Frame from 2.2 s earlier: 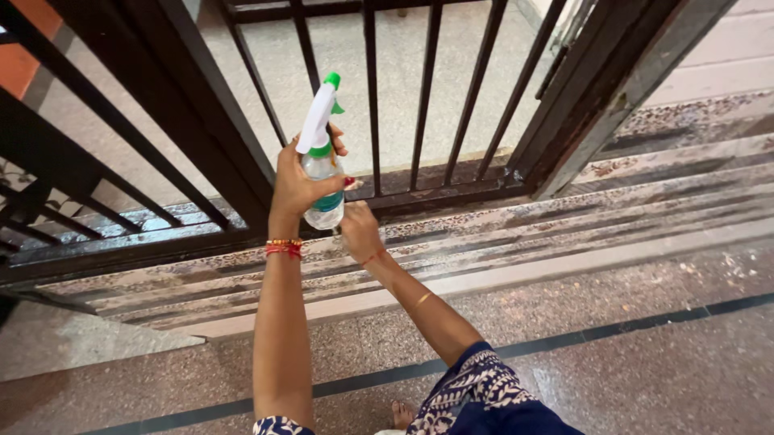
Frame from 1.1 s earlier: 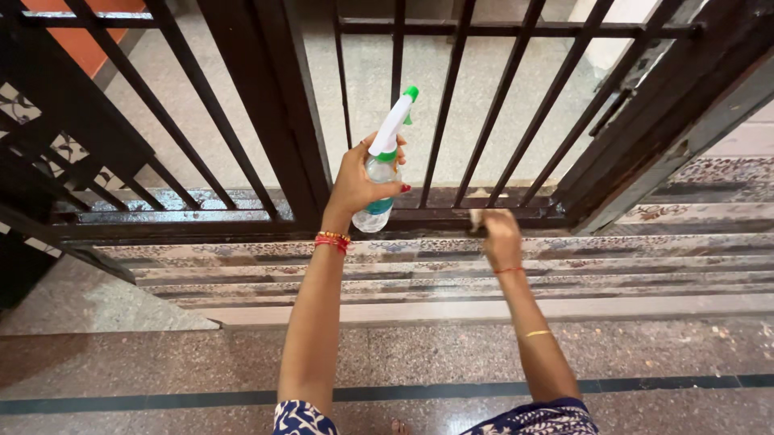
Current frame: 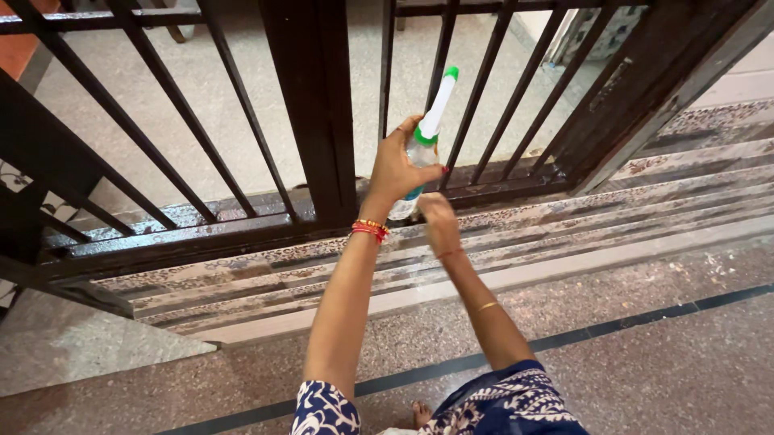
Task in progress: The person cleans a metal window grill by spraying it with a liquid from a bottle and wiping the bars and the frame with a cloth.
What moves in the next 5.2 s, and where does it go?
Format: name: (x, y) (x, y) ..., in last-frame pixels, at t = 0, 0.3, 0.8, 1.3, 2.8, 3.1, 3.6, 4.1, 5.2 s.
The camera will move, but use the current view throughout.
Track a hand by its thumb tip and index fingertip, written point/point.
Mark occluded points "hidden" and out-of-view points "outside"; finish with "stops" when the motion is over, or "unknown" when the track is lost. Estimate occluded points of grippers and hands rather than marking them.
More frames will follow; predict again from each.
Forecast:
clear spray bottle with white and green nozzle: (421, 149) (420, 148) (419, 144) (399, 195) (341, 364) (333, 372) (327, 374) (312, 377) (288, 359)
beige cleaning cloth: (424, 202) (481, 194) (443, 203) (461, 253) (393, 41) (378, 142) (379, 193) (308, 147) (294, 216)
left hand: (441, 166)/(431, 122) (439, 165)/(428, 122) (437, 160)/(425, 118) (422, 208)/(404, 159) (367, 378)/(359, 342) (360, 382)/(350, 351) (354, 381)/(340, 350) (341, 381)/(325, 355) (317, 361)/(300, 340)
right hand: (425, 210)/(418, 201) (492, 203)/(482, 188) (447, 212)/(436, 197) (470, 256)/(465, 235) (388, 54)/(397, 43) (378, 147)/(389, 134) (382, 198)/(382, 185) (315, 150)/(312, 146) (286, 231)/(293, 223)

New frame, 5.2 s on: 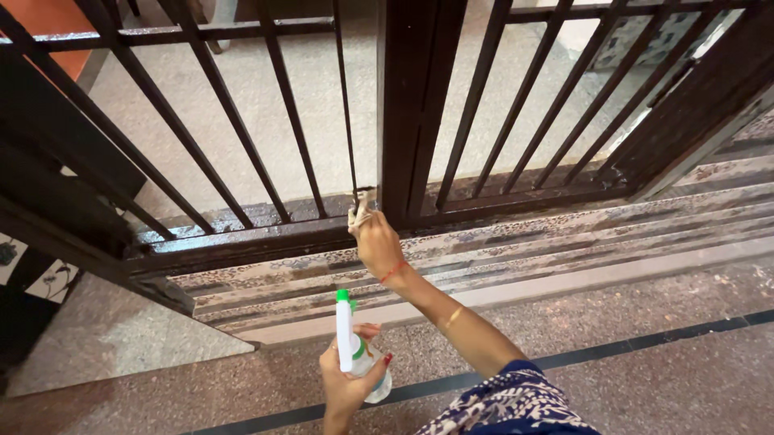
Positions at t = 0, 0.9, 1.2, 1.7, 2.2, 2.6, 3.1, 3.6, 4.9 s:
clear spray bottle with white and green nozzle: (359, 353) (338, 373) (334, 372) (332, 376) (330, 377) (330, 378) (321, 387) (303, 409) (330, 397)
beige cleaning cloth: (360, 213) (296, 114) (310, 148) (334, 214) (340, 204) (337, 217) (347, 232) (249, 239) (347, 228)
left hand: (388, 357)/(371, 334) (369, 376)/(349, 355) (364, 374)/(343, 352) (362, 379)/(343, 357) (359, 379)/(340, 360) (360, 380)/(341, 359) (353, 387)/(334, 368) (334, 404)/(314, 389) (360, 398)/(340, 380)
right hand: (353, 228)/(359, 220) (286, 106)/(302, 97) (307, 144)/(317, 133) (330, 206)/(331, 189) (349, 197)/(339, 177) (344, 214)/(341, 190) (352, 245)/(342, 225) (253, 235)/(242, 235) (343, 234)/(352, 226)

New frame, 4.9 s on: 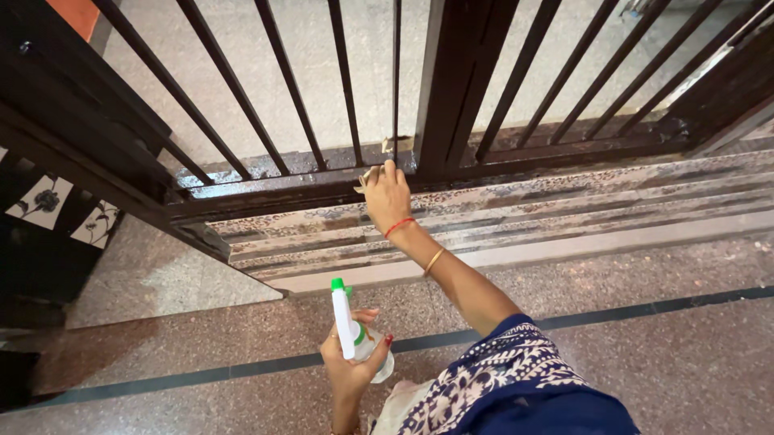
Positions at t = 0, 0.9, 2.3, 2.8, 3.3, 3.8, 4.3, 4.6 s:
clear spray bottle with white and green nozzle: (359, 337) (407, 322) (448, 318) (457, 317) (490, 312) (504, 315) (570, 211) (603, 101)
beige cleaning cloth: (370, 178) outside outside (510, 139) outside (561, 136) outside outside
left hand: (388, 338)/(368, 322) (436, 325)/(418, 306) (473, 325)/(458, 305) (482, 322)/(466, 303) (517, 321)/(501, 301) (530, 322)/(513, 303) (597, 226)/(570, 166) (631, 117)/(604, 29)
right hand: (366, 184)/(375, 175) outside (505, 34)/(506, 1) (498, 145)/(498, 137) (593, 19)/outside (551, 153)/(551, 137) (736, 1)/outside (694, 7)/outside

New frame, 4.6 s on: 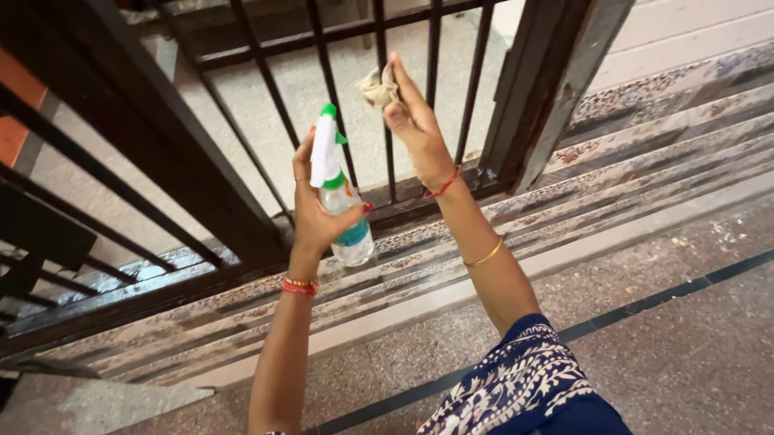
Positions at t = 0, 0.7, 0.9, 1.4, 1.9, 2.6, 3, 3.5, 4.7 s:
clear spray bottle with white and green nozzle: (336, 193) (354, 190) (353, 194) (342, 193) (347, 192) (354, 195) stops
beige cleaning cloth: (380, 88) (379, 136) (386, 179) (406, 190) (418, 70) (418, 188) (419, 196) (454, 205) (438, 218)
left hand: (366, 203)/(316, 132) (368, 207)/(349, 146) (360, 209)/(350, 153) (347, 213)/(345, 155) (353, 211)/(348, 158) (363, 210)/(352, 154) stops
right hand: (379, 106)/(396, 54) (375, 135)/(374, 128) (384, 175)/(386, 169) (413, 186)/(419, 171) (416, 72)/(433, 46) (415, 186)/(423, 183) (423, 194)/(426, 183) (460, 200)/(460, 193) (443, 224)/(441, 227)

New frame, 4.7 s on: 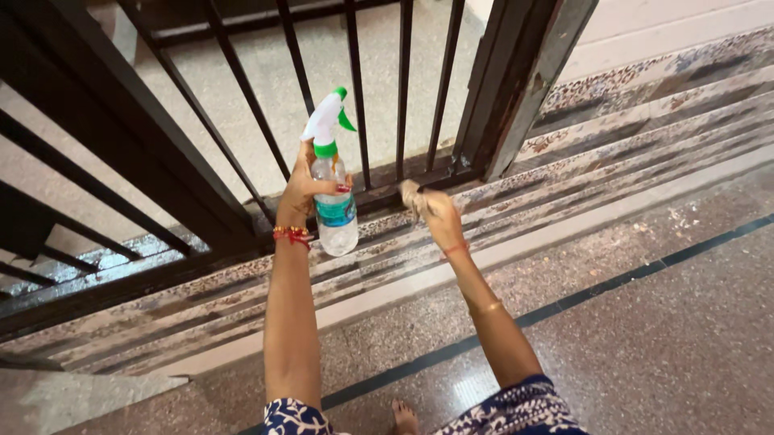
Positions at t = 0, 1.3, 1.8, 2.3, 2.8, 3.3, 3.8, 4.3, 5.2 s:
clear spray bottle with white and green nozzle: (329, 173) (332, 171) (336, 173) (282, 278) (268, 354) (258, 382) (255, 383) (248, 391) (240, 400)
beige cleaning cloth: (412, 197) (366, 200) (424, 183) (314, 212) (330, 209) (413, 185) (285, 228) (292, 210) (268, 217)
left hand: (339, 188)/(325, 125) (341, 190)/(324, 120) (345, 192)/(329, 118) (295, 299)/(285, 222) (287, 373)/(277, 302) (277, 399)/(264, 327) (276, 399)/(257, 330) (268, 407)/(248, 337) (262, 413)/(241, 343)
right hand: (417, 203)/(416, 206) (373, 211)/(362, 205) (433, 184)/(426, 174) (320, 218)/(308, 207) (338, 208)/(325, 202) (423, 190)/(412, 184) (292, 229)/(280, 214) (295, 224)/(288, 211) (280, 230)/(261, 205)

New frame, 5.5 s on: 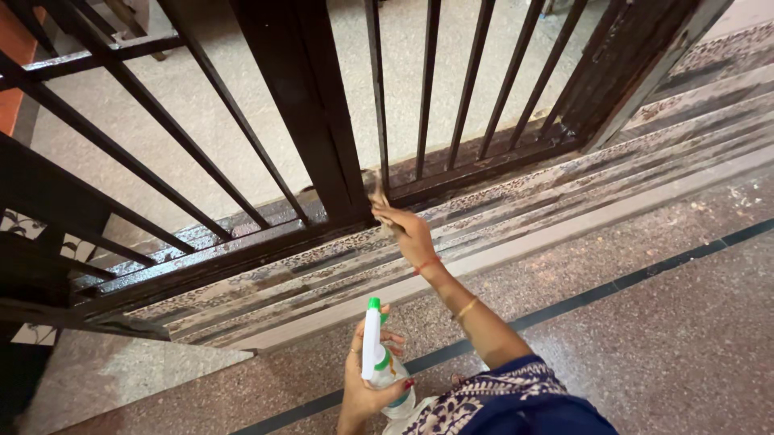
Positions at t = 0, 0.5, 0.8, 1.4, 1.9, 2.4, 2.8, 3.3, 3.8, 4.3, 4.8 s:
clear spray bottle with white and green nozzle: (383, 365) (383, 367) (374, 374) (374, 363) (376, 369) (403, 356) (430, 347) (477, 313) (474, 286) (493, 294) (489, 293)
beige cleaning cloth: (380, 203) (402, 182) (392, 183) (400, 188) (397, 187) (449, 241) (484, 193) (487, 226) (497, 220) (491, 231) (497, 240)
left hand: (404, 380)/(376, 313) (406, 383)/(377, 316) (397, 390)/(368, 322) (394, 380)/(369, 314) (397, 385)/(372, 318) (426, 373)/(397, 308) (456, 365)/(420, 302) (502, 334)/(466, 258) (494, 306)/(470, 249) (515, 318)/(488, 244) (513, 314)/(474, 242)
right hand: (387, 229)/(379, 210) (407, 190)/(400, 170) (394, 184)/(400, 166) (406, 207)/(402, 178) (413, 213)/(396, 177) (456, 252)/(452, 236) (492, 203)/(489, 190) (502, 239)/(496, 211) (523, 217)/(521, 207) (506, 245)/(496, 219) (505, 250)/(495, 239)

